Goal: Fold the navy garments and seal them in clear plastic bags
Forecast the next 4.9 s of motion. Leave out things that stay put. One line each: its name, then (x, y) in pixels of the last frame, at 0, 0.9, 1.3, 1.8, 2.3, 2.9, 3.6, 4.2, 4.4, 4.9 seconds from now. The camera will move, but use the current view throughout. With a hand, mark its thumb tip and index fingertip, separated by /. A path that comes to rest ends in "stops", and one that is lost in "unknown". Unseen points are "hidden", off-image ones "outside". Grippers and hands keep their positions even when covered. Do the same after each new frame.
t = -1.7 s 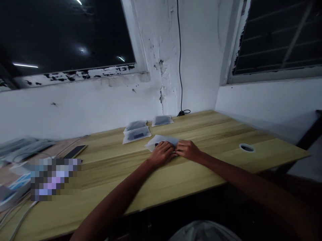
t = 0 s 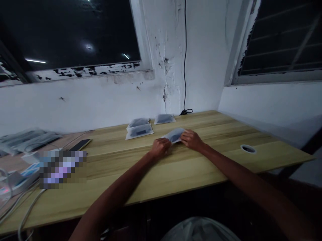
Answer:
translucent plastic bag: (174, 136) (174, 137) (173, 135) (168, 134) (172, 129) stops
navy garment: hidden (176, 142) (178, 142) (189, 132) (179, 146) (175, 145) (176, 143) (179, 142) (181, 143) (175, 143)
left hand: (168, 146)/(168, 148) (169, 145)/(170, 146) (170, 142)/(171, 142) (162, 137)/(163, 137) (174, 146)/(175, 138) (177, 151)/(174, 148) (155, 145)/(158, 133) (165, 153)/(171, 150) (162, 152)/(166, 147) (149, 148)/(153, 147)
right hand: (182, 139)/(182, 141) (178, 145)/(175, 141) (181, 146)/(177, 140) (193, 126)/(190, 125) (183, 142)/(180, 134) (181, 144)/(183, 144) (193, 138)/(188, 132) (196, 133)/(195, 128) (203, 135)/(201, 125) (197, 137)/(196, 135)

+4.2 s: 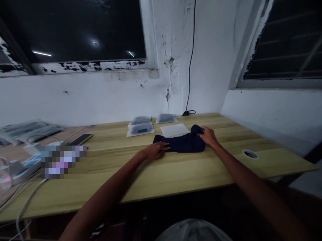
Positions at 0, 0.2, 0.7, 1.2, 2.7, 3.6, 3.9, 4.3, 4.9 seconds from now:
navy garment: (180, 143) (182, 143) (176, 144) (178, 161) (178, 148) (180, 153) (181, 142) (185, 162) (180, 161)
left hand: (165, 153)/(172, 150) (163, 151)/(167, 147) (150, 146)/(154, 145) (156, 151)/(158, 150) (162, 171)/(167, 154) (155, 152)/(148, 149) (152, 138)/(156, 136) (154, 171)/(162, 166) (157, 166)/(164, 164)
right hand: (197, 135)/(197, 130) (204, 137)/(203, 126) (199, 139)/(197, 136) (197, 146)/(196, 146) (197, 165)/(191, 148) (200, 152)/(201, 146) (206, 140)/(201, 137) (220, 162)/(212, 157) (195, 139)/(193, 135)

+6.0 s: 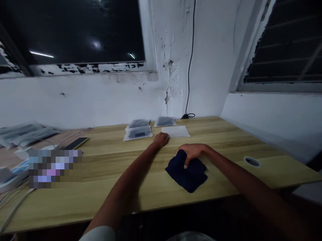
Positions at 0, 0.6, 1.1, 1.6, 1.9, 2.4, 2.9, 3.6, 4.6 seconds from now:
translucent plastic bag: (176, 131) (173, 141) (173, 139) (172, 137) (177, 139) (169, 139) (167, 140) (167, 141) (159, 145)
navy garment: (187, 171) (197, 122) (165, 147) (173, 148) (176, 147) (172, 143) (172, 145) (168, 146) (160, 145)
left hand: (170, 137)/(168, 136) (161, 146)/(164, 145) unknown
right hand: (186, 166)/(179, 158) (198, 123)/(199, 118) (176, 153)/(162, 151) (178, 147)/(172, 144) (179, 145)/(178, 146) (176, 145)/(176, 134) (174, 147)/(179, 141) (177, 150)/(175, 148) (173, 153)/(176, 154)

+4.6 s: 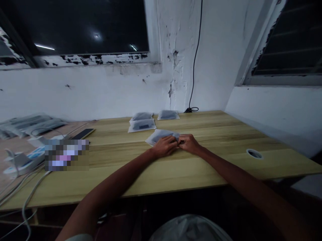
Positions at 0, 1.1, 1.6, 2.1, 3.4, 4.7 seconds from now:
translucent plastic bag: (163, 137) (172, 133) (174, 134) (171, 133) (186, 118) (186, 118)
navy garment: (164, 137) (172, 135) (175, 135) (173, 135) hidden hidden
translucent plastic bag with label: (142, 125) (142, 125) (142, 125) (142, 125) hidden (169, 131)
left hand: (178, 148)/(177, 146) (171, 144)/(172, 139) (169, 141)/(171, 137) (174, 144)/(173, 144) unknown
right hand: (176, 145)/(180, 146) (181, 140)/(179, 141) (177, 142)/(179, 144) (177, 142)/(175, 144) (179, 133)/(176, 126) (183, 134)/(182, 135)

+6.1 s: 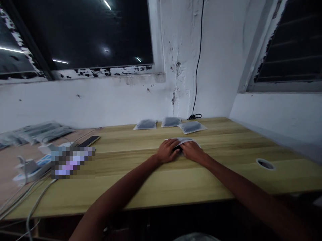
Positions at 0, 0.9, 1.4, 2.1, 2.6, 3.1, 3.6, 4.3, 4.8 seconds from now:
translucent plastic bag with label: (182, 142) (157, 137) stops
navy garment: (179, 148) (202, 158) (198, 157) (180, 148) (181, 148) (188, 169) (186, 163) (186, 173) (182, 170)
left hand: (179, 151)/(180, 143) (167, 143)/(165, 138) (193, 175)/(192, 173) (158, 154)/(163, 148) (153, 151)/(161, 146) (158, 152)/(161, 148) (160, 144)/(156, 145) (157, 179)/(161, 171) (159, 178)/(164, 168)
right hand: (183, 149)/(178, 146) (197, 131)/(197, 131) (206, 129)/(205, 133) (206, 153)/(199, 146) (203, 143)/(203, 145) (202, 142)/(202, 142) unknown

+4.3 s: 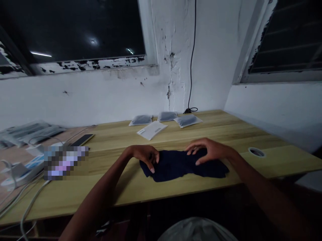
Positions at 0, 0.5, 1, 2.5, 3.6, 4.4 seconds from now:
translucent plastic bag with label: (152, 130) (152, 130) (152, 130) (150, 130) (184, 143) (180, 144)
navy garment: (182, 165) (178, 163) (179, 160) (184, 159) (171, 157) (175, 161)
left hand: (153, 173)/(158, 165) (156, 172)/(160, 162) (160, 158)/(159, 154) (158, 137)/(159, 134) (170, 147)/(172, 143) (174, 151)/(178, 141)
right hand: (198, 165)/(184, 152) (181, 160)/(177, 160) (182, 169)/(175, 164) (194, 190)/(178, 163) (178, 163)/(167, 163) (182, 166)/(169, 166)

